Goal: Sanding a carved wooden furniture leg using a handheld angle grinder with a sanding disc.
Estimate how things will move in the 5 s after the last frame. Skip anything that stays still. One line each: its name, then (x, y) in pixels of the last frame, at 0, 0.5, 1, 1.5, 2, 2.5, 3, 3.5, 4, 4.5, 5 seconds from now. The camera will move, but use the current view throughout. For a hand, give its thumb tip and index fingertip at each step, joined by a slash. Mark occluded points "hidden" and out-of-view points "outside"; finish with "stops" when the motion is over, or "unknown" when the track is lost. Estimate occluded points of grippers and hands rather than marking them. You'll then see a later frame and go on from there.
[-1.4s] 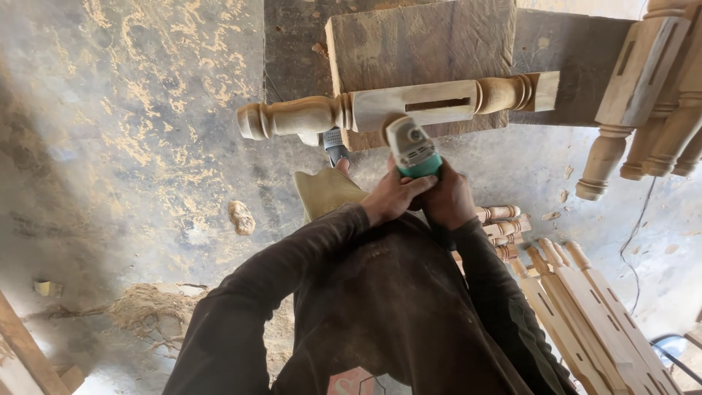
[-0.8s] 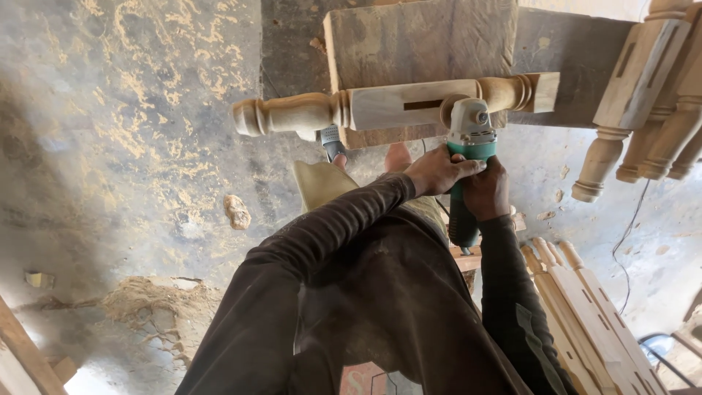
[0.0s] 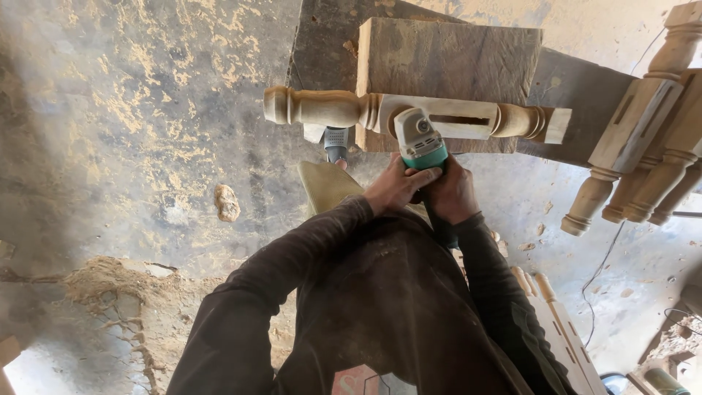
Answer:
green angle grinder: (427, 162) (489, 172) (487, 160) (433, 144) (454, 146) (543, 175) (544, 178) (476, 204) (483, 217) (579, 209) (583, 158)
carved wooden furniture leg: (417, 115) (417, 115) (417, 115) (417, 115) (417, 115) (422, 112) (404, 120) (403, 130) (403, 130) (403, 130) (390, 122)
left hand: (435, 173)/(426, 162) (501, 184)/(488, 180) (501, 170)/(485, 159) (443, 155)/(423, 148) (464, 155)/(444, 145) (440, 141)/(447, 83) (404, 145)/(423, 131) (437, 209)/(430, 197) (405, 206)/(395, 198) (440, 196)/(433, 186) (451, 155)/(469, 106)
right hand: (415, 172)/(424, 158) (475, 184)/(489, 176) (478, 165)/(486, 160) (419, 158)/(427, 144) (442, 156)/(448, 143) (542, 169)/(532, 175) (540, 175)/(532, 175) (461, 203)/(469, 201) (473, 216)/(475, 219) (561, 208)/(569, 199) (610, 154)/(564, 145)

